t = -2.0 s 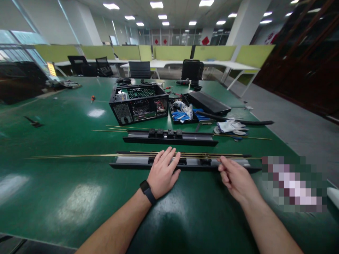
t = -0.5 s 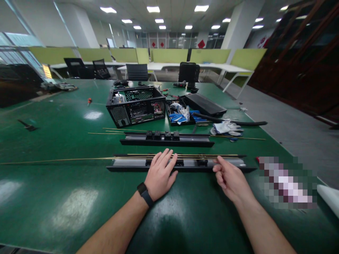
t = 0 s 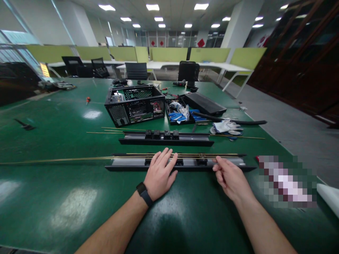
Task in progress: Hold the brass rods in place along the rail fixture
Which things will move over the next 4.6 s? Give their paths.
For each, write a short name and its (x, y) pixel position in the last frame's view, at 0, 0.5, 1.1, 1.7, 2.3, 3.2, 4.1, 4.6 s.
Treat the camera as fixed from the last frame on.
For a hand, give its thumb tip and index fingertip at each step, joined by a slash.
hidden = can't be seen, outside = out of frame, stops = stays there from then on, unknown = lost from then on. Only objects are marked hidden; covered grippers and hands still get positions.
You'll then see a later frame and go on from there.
long thin brass rod: (110, 158) (109, 158) (109, 159) (117, 159) (139, 158) (153, 158) (171, 157) (181, 158)
long thin brass rod: (119, 157) (113, 157) (113, 156) (122, 156) (134, 156) stops
right hand: (216, 156)/(215, 161) (213, 156)/(212, 161) (213, 157)/(214, 163) (224, 154)/(225, 160) (233, 152)/(232, 159) (226, 154)/(225, 159) (223, 154)/(222, 160) (220, 155)/(219, 161)

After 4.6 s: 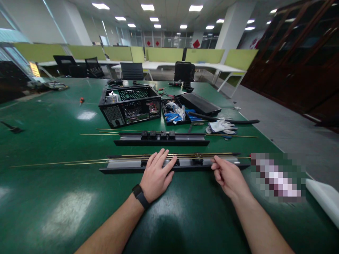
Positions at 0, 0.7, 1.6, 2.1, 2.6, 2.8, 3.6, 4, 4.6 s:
long thin brass rod: (177, 159) (201, 157) (213, 158) (216, 158) (217, 157) (210, 158) (208, 158) (216, 157) (213, 157)
right hand: (215, 155)/(215, 160) (228, 153)/(228, 159) (225, 155)/(225, 159) (224, 154)/(226, 159) (220, 154)/(222, 161) (215, 154)/(216, 160) (212, 155)/(212, 161) (224, 152)/(225, 158) (220, 154)/(222, 160)

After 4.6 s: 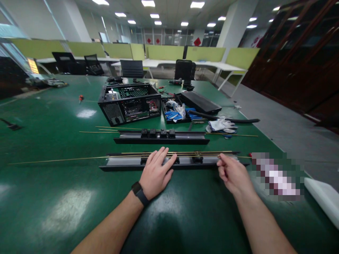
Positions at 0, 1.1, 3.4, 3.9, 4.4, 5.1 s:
long thin brass rod: (213, 156) (220, 156) (215, 157) (210, 156) (209, 156) (193, 157)
right hand: (219, 153)/(221, 159) (233, 154)/(234, 157) (224, 153)/(223, 158) (216, 153)/(216, 158) (217, 154)/(220, 160) (225, 152)/(225, 157)

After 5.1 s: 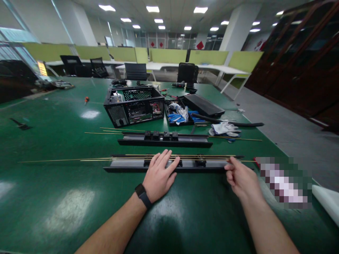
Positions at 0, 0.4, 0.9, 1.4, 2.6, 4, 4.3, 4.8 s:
long thin brass rod: (196, 159) (178, 160) (165, 158) (152, 159) (134, 158) (131, 159) (130, 159) (128, 158)
right hand: (229, 155)/(229, 161) (219, 156)/(218, 161) (220, 156)/(219, 161) (222, 155)/(220, 161) (219, 155)/(217, 160) (217, 156)/(214, 162) stops

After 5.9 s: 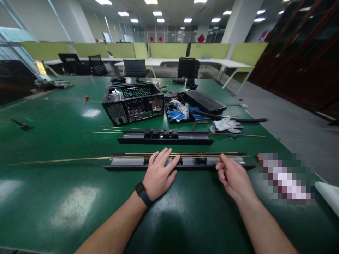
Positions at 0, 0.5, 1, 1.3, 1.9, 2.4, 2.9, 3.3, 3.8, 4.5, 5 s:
long thin brass rod: (129, 157) (128, 157) (115, 157) (114, 157) (113, 158) (122, 157) (135, 158) (143, 158) (158, 159) (166, 158) (169, 158)
right hand: (221, 153)/(219, 159) (220, 154)/(218, 159) (216, 154)/(217, 161) (218, 154)/(216, 160) (216, 155)/(214, 160) (229, 152)/(227, 158) (227, 151)/(225, 158) (232, 150)/(230, 158) (229, 151)/(228, 158) (223, 153)/(222, 158) (220, 153)/(220, 159)

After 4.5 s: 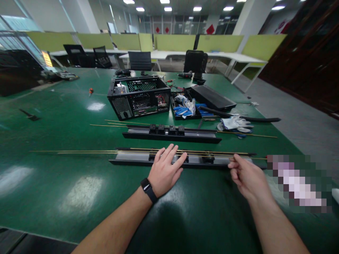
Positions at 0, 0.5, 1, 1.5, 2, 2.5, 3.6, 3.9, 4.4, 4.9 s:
long thin brass rod: (172, 155) (175, 155) (180, 156) (189, 155) (199, 156) (210, 157) (232, 158) (229, 158) (237, 157) (241, 158)
right hand: (233, 153)/(232, 158) (230, 153)/(229, 159) (232, 153)/(230, 159) (228, 153)/(227, 160) (232, 154)/(234, 162) (232, 154)/(232, 161) (244, 151)/(245, 160) (229, 155)/(231, 162) (241, 153)/(243, 159) (247, 153)/(251, 161)

